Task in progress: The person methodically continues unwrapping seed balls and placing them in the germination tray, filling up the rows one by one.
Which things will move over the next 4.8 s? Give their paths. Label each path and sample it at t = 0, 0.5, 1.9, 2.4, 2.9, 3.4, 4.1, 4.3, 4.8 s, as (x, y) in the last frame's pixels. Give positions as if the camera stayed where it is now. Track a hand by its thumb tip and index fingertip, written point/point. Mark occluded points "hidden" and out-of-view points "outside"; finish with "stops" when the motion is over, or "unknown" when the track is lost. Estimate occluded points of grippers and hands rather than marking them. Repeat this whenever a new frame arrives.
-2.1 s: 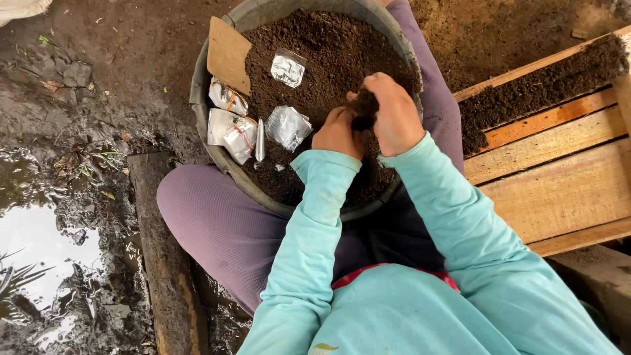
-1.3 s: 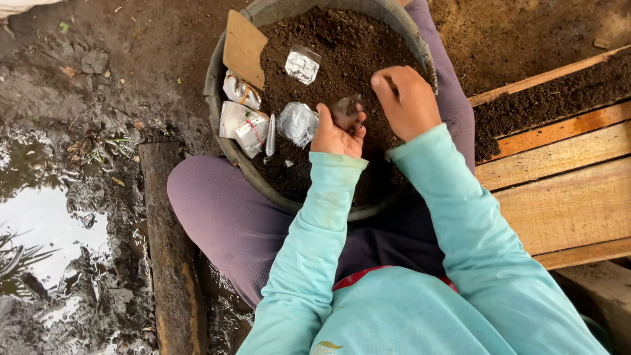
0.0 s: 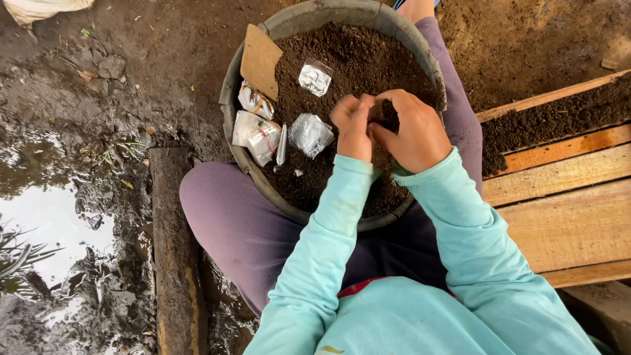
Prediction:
small clear plastic seedling bag: (380, 116) (507, 144) hidden hidden hidden hidden hidden hidden hidden
small clear plastic seedling bag: (315, 78) (343, 71) (357, 143) (353, 108) (366, 117) (376, 122) (377, 132) (369, 127) (369, 136)
left hand: (365, 104)/(362, 98) (357, 89)/(341, 85) (344, 137)/(339, 114) (339, 112)/(343, 108) (381, 142)/(377, 123) (372, 136)/(359, 119) (371, 132)/(372, 107) (353, 124)/(357, 112) (369, 133)/(372, 114)
right hand: (380, 122)/(381, 92) (498, 150)/(515, 134) (360, 144)/(367, 143) (351, 119)/(355, 118) (410, 99)/(397, 108) (382, 117)/(380, 119) (376, 122)/(376, 131) (371, 114)/(374, 112) (417, 87)/(397, 100)

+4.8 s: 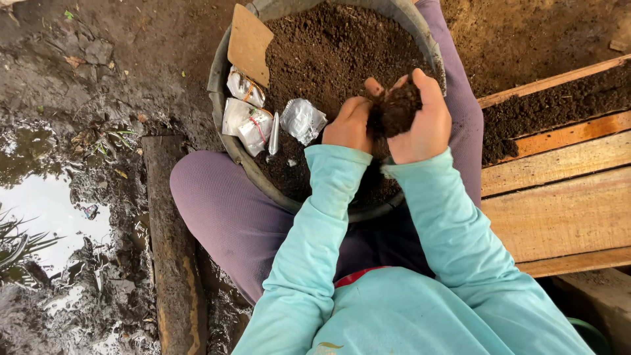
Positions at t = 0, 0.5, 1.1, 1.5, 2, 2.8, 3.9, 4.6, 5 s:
small clear plastic seedling bag: (362, 124) (363, 133) (374, 127) (528, 125) (510, 144) hidden hidden hidden hidden
small clear plastic seedling bag: hidden hidden hidden (448, 128) (461, 140) (298, 99) (377, 119) (427, 117) (535, 141)
left hand: (364, 121)/(367, 101) (337, 129)/(333, 121) (309, 141)/(305, 145) (440, 140)/(437, 133) (448, 145)/(443, 138) (292, 103)/(286, 110) (364, 134)/(364, 116) (325, 87)/(325, 93) (470, 104)/(465, 103)
right hand: (412, 72)/(391, 86) (354, 144)/(358, 124) (369, 133)/(369, 113) (517, 133)/(537, 116) (507, 145)/(516, 137) (321, 106)/(310, 75) (399, 89)/(385, 100) (421, 126)/(431, 104) (531, 148)/(542, 142)

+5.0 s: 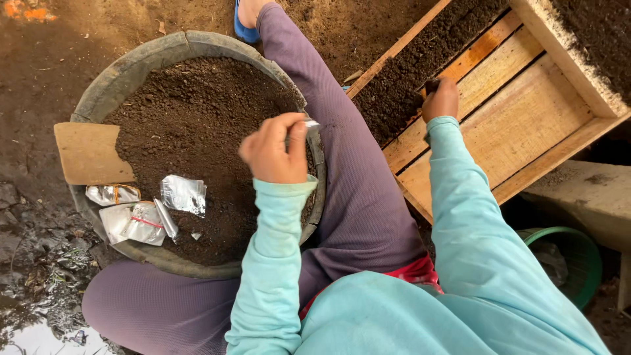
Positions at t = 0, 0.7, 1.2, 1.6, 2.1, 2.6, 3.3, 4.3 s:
small clear plastic seedling bag: (308, 124) (229, 169) (212, 155) (219, 156) (222, 165) (200, 175) (247, 160) (436, 79)
left hand: (301, 120)/(302, 119) (226, 176)/(188, 162) (182, 173)/(190, 172) (213, 166)/(216, 160) (212, 169)/(212, 163) (190, 177)/(184, 175) (244, 168)/(237, 153) (375, 155)/(368, 134)
right hand: (431, 96)/(438, 86) (250, 166)/(252, 164) (226, 157)/(239, 147) (235, 131)/(238, 127) (222, 164)/(223, 159) (231, 152)/(237, 140) (229, 133)/(228, 144) (437, 86)/(440, 82)

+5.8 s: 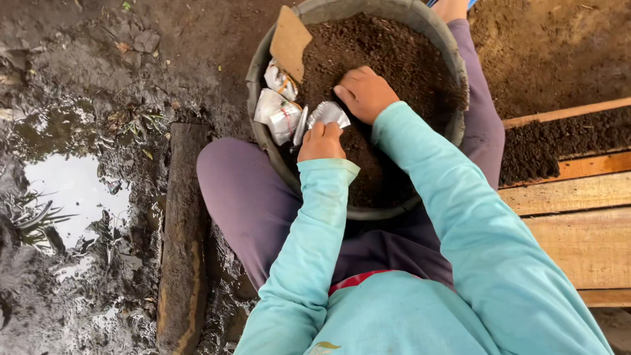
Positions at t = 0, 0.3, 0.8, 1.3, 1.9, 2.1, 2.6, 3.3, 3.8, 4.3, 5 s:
small clear plastic seedling bag: hidden hidden (343, 126) (373, 105) (392, 129) (392, 144) (560, 169) hidden hidden hidden hidden
small clear plastic seedling bag: hidden hidden hidden hidden (388, 115) (388, 115) (388, 115) (388, 115) (402, 119) (370, 122) (386, 105)
left hand: (340, 137)/(332, 141) (339, 142)/(326, 150) (339, 126)/(336, 128) (358, 105)/(363, 105) (388, 142)/(387, 126) (382, 143)/(387, 133) (514, 189)/(529, 179) (438, 134)/(444, 124) (401, 120)/(393, 94) (352, 120)/(357, 104) (379, 120)/(384, 109)
right hand: (337, 89)/(342, 93) (356, 112)/(359, 116) (350, 123)/(349, 122) (372, 119)/(383, 118) (406, 112)/(393, 101) (387, 157)/(387, 119) (547, 168)/(566, 158) (557, 163)/(565, 157) (417, 130)/(414, 118) (389, 112)/(396, 101) (419, 97)/(406, 103)

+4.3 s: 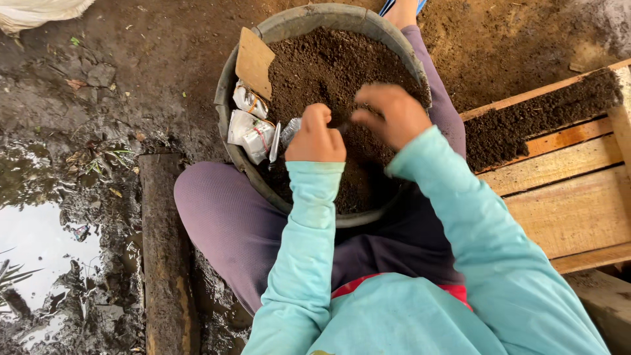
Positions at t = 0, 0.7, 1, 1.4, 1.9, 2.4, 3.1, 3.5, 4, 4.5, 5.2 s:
small clear plastic seedling bag: (340, 128) (353, 111) (373, 134) (357, 155) (350, 140) (479, 133) hidden hidden hidden hidden hidden
small clear plastic seedling bag: hidden hidden hidden hidden hidden (408, 130) (438, 144) (377, 128) (299, 122) (339, 113) (368, 140)
left hand: (323, 129)/(326, 113) (349, 125)/(352, 114) (368, 143)/(368, 127) (338, 150)/(333, 140) (314, 154)/(302, 164) (399, 131)/(398, 126) (433, 143)/(429, 142) (369, 128)/(363, 133) (304, 117)/(297, 124) (330, 118)/(335, 114) (359, 138)/(358, 128)
right hand: (357, 116)/(362, 106) (383, 99)/(372, 106) (393, 98)/(384, 111) (352, 164)/(350, 145) (361, 149)/(357, 125) (476, 134)/(491, 117) (518, 134)/(533, 124) (383, 142)/(394, 107) (316, 121)/(314, 90) (344, 125)/(350, 121) (365, 152)/(361, 114)

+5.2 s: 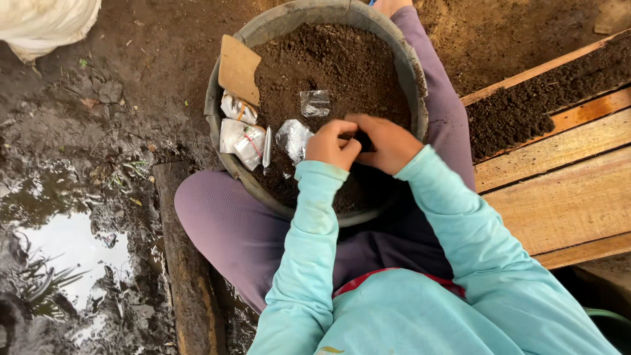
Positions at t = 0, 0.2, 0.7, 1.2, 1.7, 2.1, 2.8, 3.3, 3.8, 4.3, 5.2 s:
small clear plastic seedling bag: (361, 140) (378, 141) (570, 126) hidden hidden hidden hidden hidden hidden hidden hidden
small clear plastic seedling bag: (314, 103) (325, 94) (419, 95) (456, 118) (348, 137) (324, 111) (359, 140) (372, 135) (398, 120) (396, 138) (401, 115)
small clear plastic seedling bag: hidden hidden hidden hidden hidden hidden hidden hidden (342, 125) (372, 126) (337, 128)
left hand: (352, 138)/(351, 127) (336, 119)/(334, 104) (419, 99)/(411, 72) (452, 122)/(439, 91) (336, 132)/(326, 108) (314, 121)/(318, 115) (352, 147)/(352, 134) (310, 159)/(307, 164) (344, 129)/(341, 126) (365, 132)/(362, 130) (332, 123)/(328, 117)
right hand: (357, 153)/(350, 115) (370, 149)/(371, 127) (562, 131)/(580, 123) (506, 110)/(512, 98) (355, 136)/(356, 140) (325, 122)/(329, 115) (362, 152)/(350, 114) (369, 145)/(366, 122) (396, 127)/(398, 104) (391, 146)/(387, 103) (396, 123)/(398, 103)

